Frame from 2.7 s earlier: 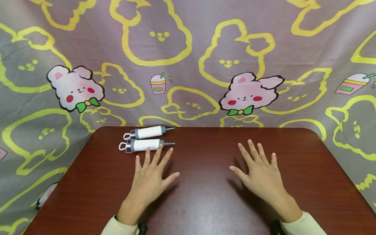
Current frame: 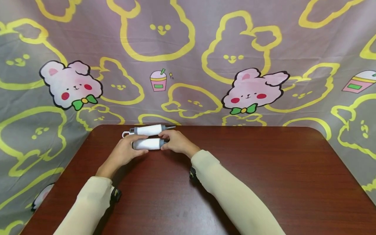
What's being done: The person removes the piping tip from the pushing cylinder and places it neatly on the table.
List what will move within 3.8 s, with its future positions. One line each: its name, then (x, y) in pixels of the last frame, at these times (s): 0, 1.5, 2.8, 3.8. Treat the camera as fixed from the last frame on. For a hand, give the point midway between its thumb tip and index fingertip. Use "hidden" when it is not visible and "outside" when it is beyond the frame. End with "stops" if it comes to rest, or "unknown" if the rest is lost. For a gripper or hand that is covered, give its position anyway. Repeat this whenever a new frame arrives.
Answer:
white piping cylinder with plunger: (146, 144) (147, 146) (165, 148) (192, 153)
gray screw collar: (162, 143) (162, 145) (183, 145) (214, 151)
gray piping tip: hidden hidden (191, 144) (223, 152)
left hand: (146, 144) (148, 146) (168, 148) (197, 153)
right hand: (159, 143) (158, 145) (180, 145) (210, 152)

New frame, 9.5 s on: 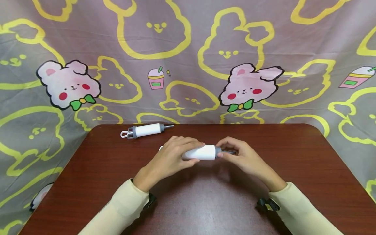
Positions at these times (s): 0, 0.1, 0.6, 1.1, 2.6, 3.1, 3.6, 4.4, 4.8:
white piping cylinder with plunger: (196, 153) (197, 152) (197, 152) (197, 152) (198, 151) (197, 151) (196, 150) (191, 150) (183, 150)
left hand: (201, 154) (201, 153) (202, 154) (202, 154) (202, 153) (201, 153) (201, 153) (196, 152) (187, 151)

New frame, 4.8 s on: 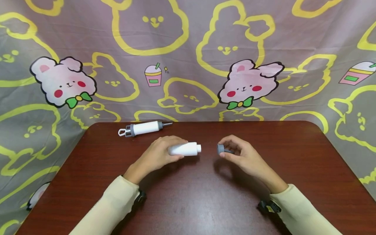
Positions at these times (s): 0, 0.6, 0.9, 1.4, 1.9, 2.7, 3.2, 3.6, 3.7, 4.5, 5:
white piping cylinder with plunger: (180, 149) (172, 150) (169, 150) stops
left hand: (185, 150) (176, 151) (174, 150) (173, 151) (173, 150) (173, 149) (177, 149) (187, 149) (191, 150) (206, 152) (210, 152)

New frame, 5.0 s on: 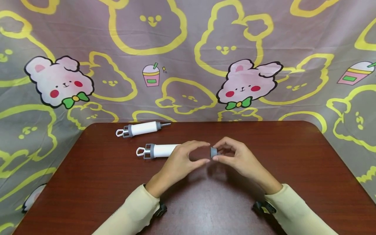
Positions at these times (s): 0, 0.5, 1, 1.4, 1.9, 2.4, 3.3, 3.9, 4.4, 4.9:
gray piping tip: (221, 153) (220, 154) (218, 155) (219, 155) (218, 155) (217, 154) (215, 154) (209, 152) stops

